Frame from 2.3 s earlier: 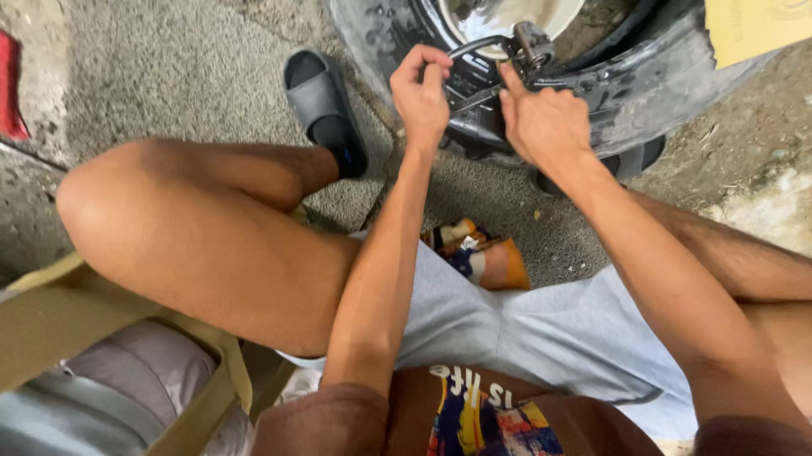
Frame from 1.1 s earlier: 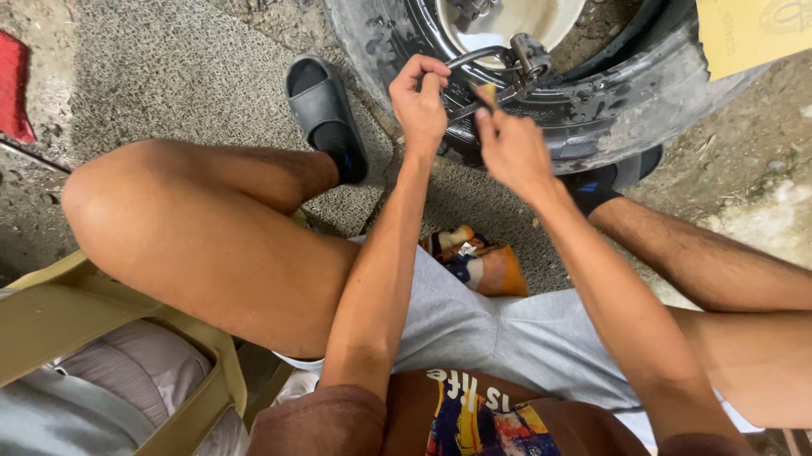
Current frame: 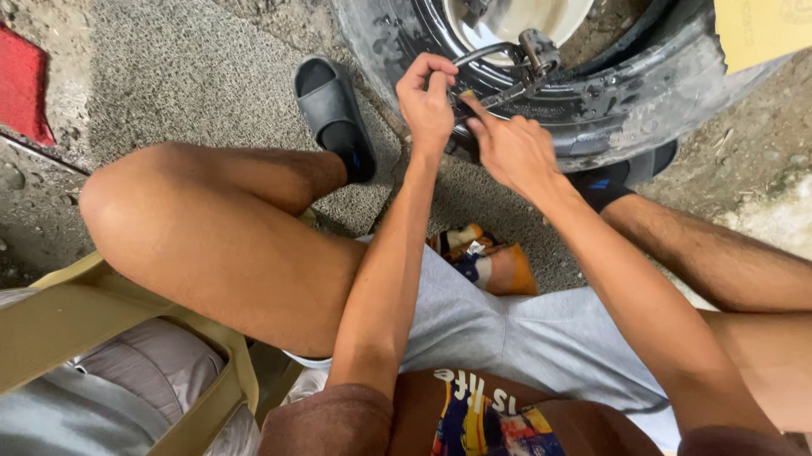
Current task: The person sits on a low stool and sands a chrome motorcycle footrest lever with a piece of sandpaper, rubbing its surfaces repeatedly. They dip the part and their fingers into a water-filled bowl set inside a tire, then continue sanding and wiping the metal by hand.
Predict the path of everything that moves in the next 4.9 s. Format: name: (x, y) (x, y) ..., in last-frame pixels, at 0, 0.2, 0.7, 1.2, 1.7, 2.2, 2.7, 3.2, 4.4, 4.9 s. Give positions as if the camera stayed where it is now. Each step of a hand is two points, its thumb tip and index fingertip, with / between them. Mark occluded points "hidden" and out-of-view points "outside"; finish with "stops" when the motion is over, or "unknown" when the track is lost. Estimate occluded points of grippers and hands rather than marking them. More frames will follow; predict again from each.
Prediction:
small yellow sandpaper piece: (468, 96) (489, 89) (461, 109) (464, 104) (461, 118) (463, 114) (503, 95) stops
right hand: (476, 121)/(480, 108) (483, 122)/(482, 106) (463, 129)/(475, 157) (466, 132)/(470, 137) (464, 135)/(476, 154) (468, 135)/(481, 158) (509, 124)/(508, 92) (520, 121)/(519, 84) (495, 115)/(512, 87) (503, 114)/(508, 90)

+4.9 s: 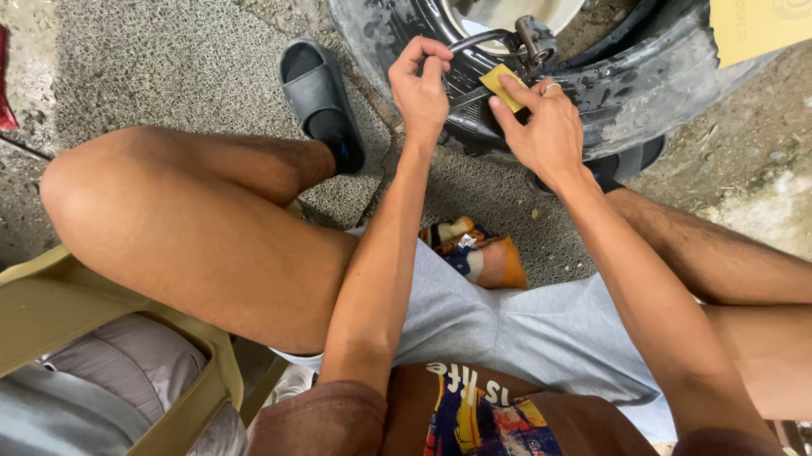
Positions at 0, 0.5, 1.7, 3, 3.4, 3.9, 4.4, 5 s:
small yellow sandpaper piece: (502, 85) (513, 76) (509, 74) (507, 62) (507, 69) (473, 82) (507, 61) (456, 90)
right hand: (498, 103)/(504, 78) (508, 104)/(513, 70) (510, 102)/(511, 74) (512, 95)/(514, 72) (514, 96)/(515, 73) (484, 106)/(483, 87) (509, 90)/(511, 70) (457, 106)/(453, 128)

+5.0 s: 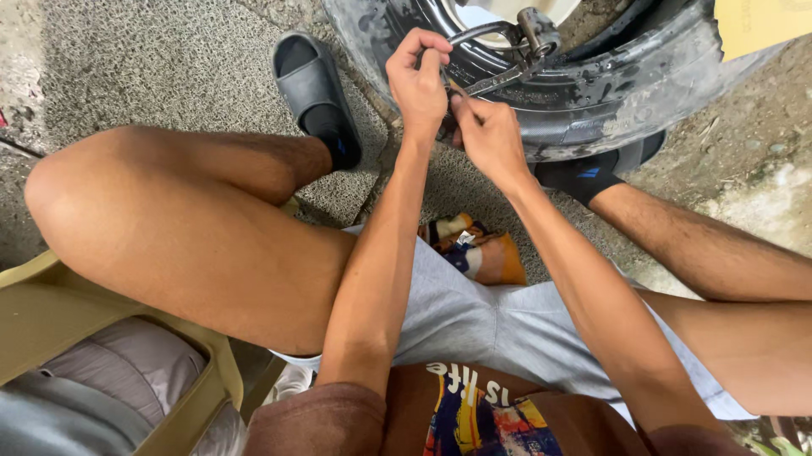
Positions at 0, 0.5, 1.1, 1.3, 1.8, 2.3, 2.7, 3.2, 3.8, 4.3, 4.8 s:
small yellow sandpaper piece: (454, 86) (478, 79) (508, 71) (508, 64) (461, 96) hidden hidden hidden (456, 99) (458, 104) (460, 109)
right hand: (456, 103)/(452, 125) (454, 101)/(448, 123) (504, 99)/(511, 59) (511, 92)/(512, 58) (459, 104)/(458, 108) (461, 103)/(456, 131) (459, 144)/(455, 76) (456, 149)/(457, 74) (477, 152)/(460, 80) (470, 147)/(459, 93) (492, 152)/(466, 89)

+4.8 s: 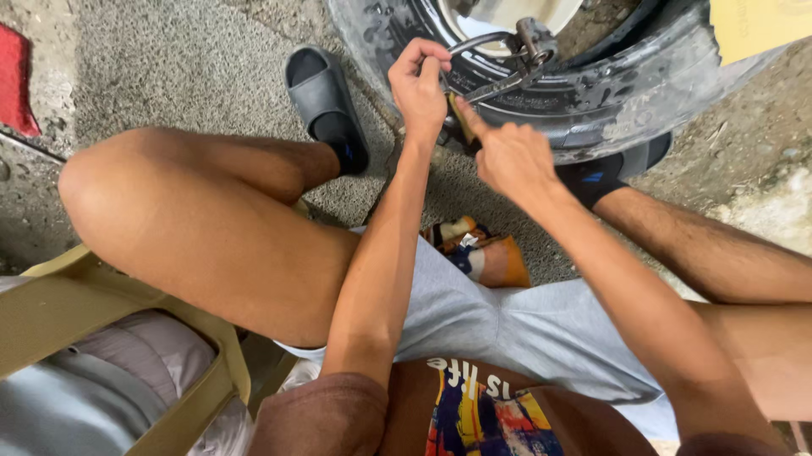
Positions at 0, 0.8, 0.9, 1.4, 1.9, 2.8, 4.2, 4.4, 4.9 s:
small yellow sandpaper piece: (459, 114) (486, 88) (496, 90) (509, 84) (512, 68) (509, 60) (512, 62) (508, 59) (470, 79)
right hand: (491, 155)/(465, 95) (491, 110)/(490, 84) (499, 107)/(497, 84) (508, 110)/(508, 82) (527, 125)/(518, 67) (525, 99)/(514, 55) (536, 113)/(519, 61) (536, 109)/(514, 59) (480, 137)/(474, 81)

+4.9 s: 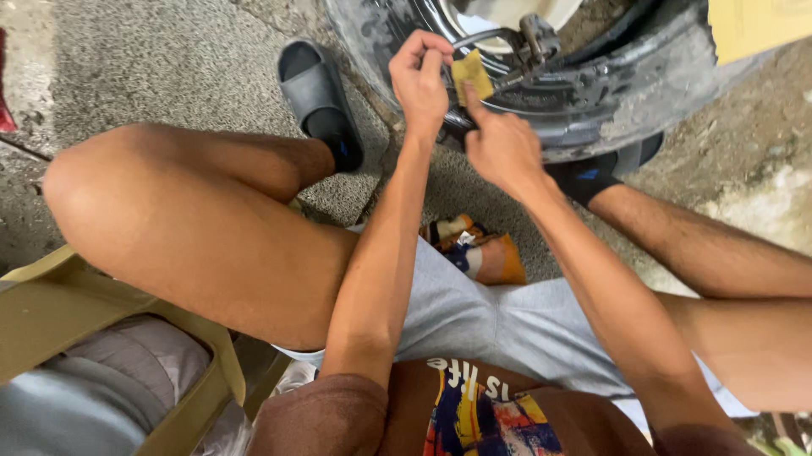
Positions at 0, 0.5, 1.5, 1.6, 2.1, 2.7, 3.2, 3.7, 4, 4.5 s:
small yellow sandpaper piece: (471, 76) (462, 84) (512, 58) (518, 63) (512, 59) (515, 60) (510, 56) (465, 80) stops
right hand: (480, 135)/(474, 78) (470, 140)/(454, 90) (539, 108)/(518, 61) (533, 111)/(521, 68) (515, 89)/(515, 70) (529, 123)/(522, 64) (531, 121)/(519, 70) (461, 147)/(459, 89) stops

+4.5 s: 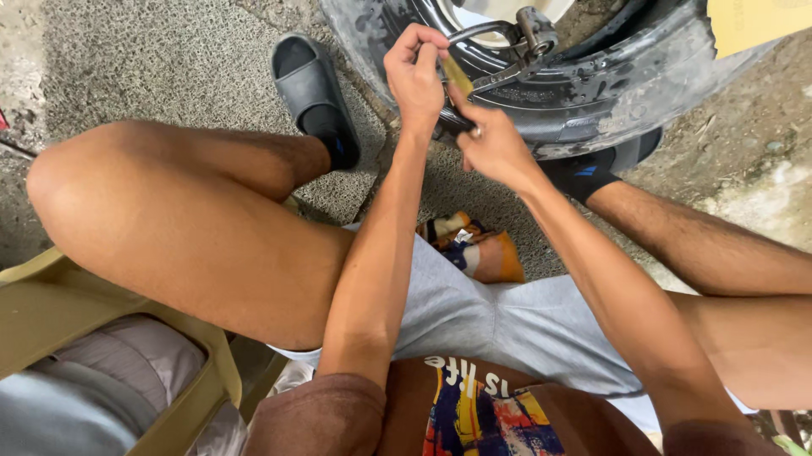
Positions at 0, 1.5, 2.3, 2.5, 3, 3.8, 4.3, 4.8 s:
small yellow sandpaper piece: (457, 76) (466, 77) (460, 73) (491, 68) (512, 51) (510, 54) (463, 81) (720, 11)
left hand: (431, 43)/(444, 46) (432, 43)/(443, 44) (432, 43)/(444, 44) (434, 42)/(445, 44) (436, 40)/(445, 44) (434, 41)/(446, 43) (436, 44)/(446, 46) (454, 57)/(462, 36)
right hand: (459, 142)/(448, 85) (484, 130)/(457, 80) (479, 130)/(454, 84) (511, 128)/(487, 78) (537, 109)/(523, 54) (538, 125)/(517, 58) (468, 134)/(461, 101) (730, 57)/(724, 21)

